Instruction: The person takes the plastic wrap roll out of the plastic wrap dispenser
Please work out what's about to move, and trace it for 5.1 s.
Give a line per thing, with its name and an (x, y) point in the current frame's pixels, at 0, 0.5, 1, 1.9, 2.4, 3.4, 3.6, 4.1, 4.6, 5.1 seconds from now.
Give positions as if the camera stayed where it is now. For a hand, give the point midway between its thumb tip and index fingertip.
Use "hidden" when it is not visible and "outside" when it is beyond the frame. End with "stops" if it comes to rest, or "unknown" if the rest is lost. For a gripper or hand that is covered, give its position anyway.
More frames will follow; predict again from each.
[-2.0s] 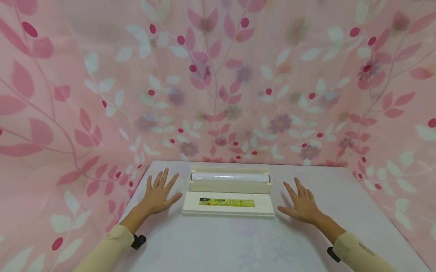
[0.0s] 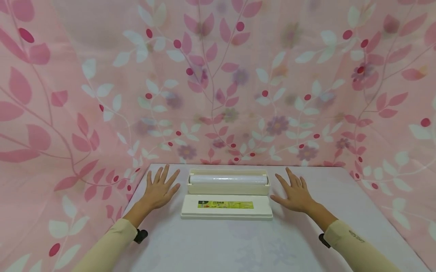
left hand: (177, 179) (180, 181) (180, 180) (188, 171) (194, 170) (202, 175) stops
right hand: (274, 187) (275, 185) (271, 185) (264, 178) (255, 178) (242, 178) stops

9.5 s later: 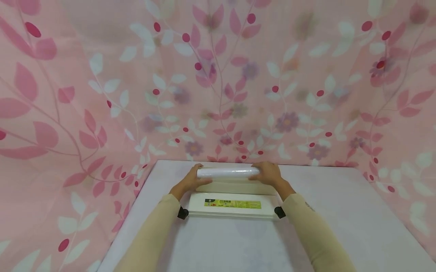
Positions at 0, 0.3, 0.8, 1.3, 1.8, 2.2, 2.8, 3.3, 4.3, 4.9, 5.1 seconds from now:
plastic wrap roll: (234, 173) (234, 173) (233, 170) (234, 164) (234, 166) (240, 169) (254, 172) (270, 173) (295, 173) (303, 176) (303, 177)
right hand: (248, 174) (248, 173) (249, 171) (251, 171) (252, 172) (259, 174) (273, 179) (290, 182) (314, 187) (320, 193) (321, 195)

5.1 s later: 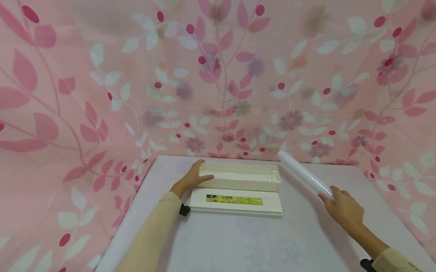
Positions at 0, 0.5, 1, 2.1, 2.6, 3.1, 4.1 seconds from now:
plastic wrap roll: (307, 175) (304, 182) (302, 183) (293, 182) (291, 184) stops
right hand: (325, 194) (322, 202) (318, 204) (309, 202) (307, 202) (307, 203) (303, 205)

